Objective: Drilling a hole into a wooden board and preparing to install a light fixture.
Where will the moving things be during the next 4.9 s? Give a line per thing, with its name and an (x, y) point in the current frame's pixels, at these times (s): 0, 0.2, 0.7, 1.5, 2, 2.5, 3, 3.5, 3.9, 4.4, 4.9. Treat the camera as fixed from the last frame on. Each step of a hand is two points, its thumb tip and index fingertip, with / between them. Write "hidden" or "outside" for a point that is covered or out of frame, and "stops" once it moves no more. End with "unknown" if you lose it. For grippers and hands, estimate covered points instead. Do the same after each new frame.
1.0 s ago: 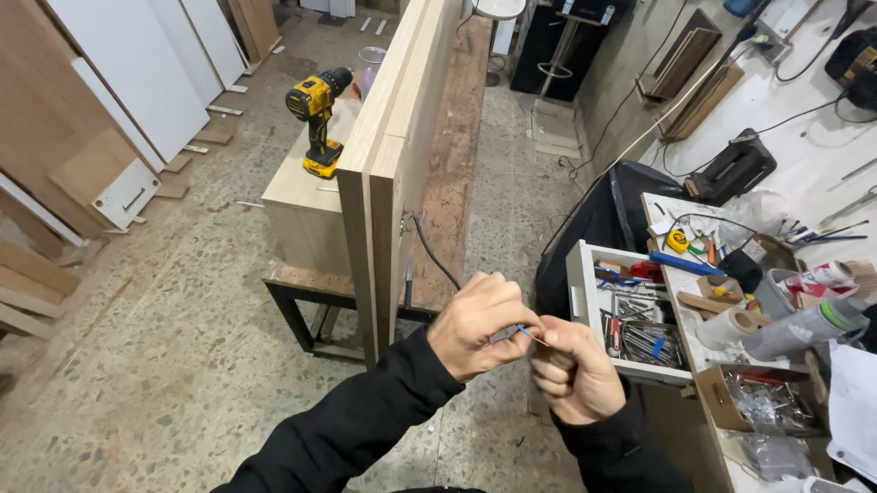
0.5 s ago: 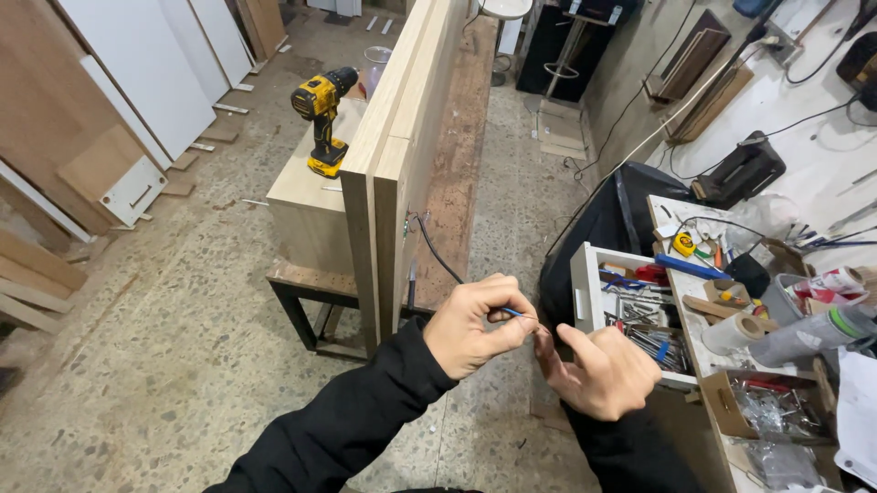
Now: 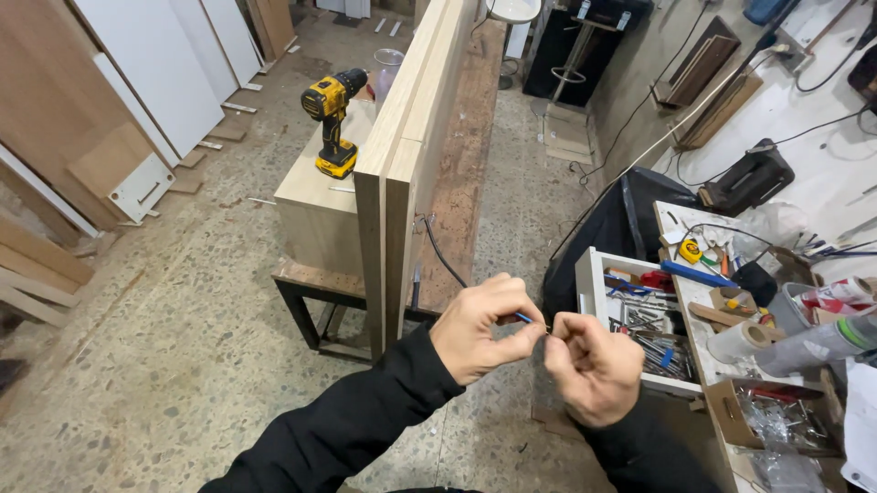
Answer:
black electrical cable with stripped wire ends: (460, 282) (456, 283) (457, 276) (455, 284) (458, 278) (486, 285) (527, 296) (492, 269) (457, 267) (441, 270) (449, 272)
left hand: (538, 334)/(533, 329) (535, 339)/(537, 330) (530, 327)/(526, 326) (534, 350)/(537, 328) (531, 331)/(526, 328) (546, 364)/(557, 346) (563, 346)/(576, 340) (539, 313)/(548, 309) (513, 309)/(514, 300) (479, 325)/(480, 322) (498, 322)/(493, 316)
right hand: (553, 335)/(554, 336) (559, 333)/(543, 341) (552, 322)/(572, 325) (555, 342)/(537, 339) (555, 326)/(559, 326) (553, 358)/(549, 365) (545, 357)/(555, 337) (532, 333)/(528, 322) (510, 336)/(501, 343) (498, 334)/(503, 336) (516, 332)/(517, 335)

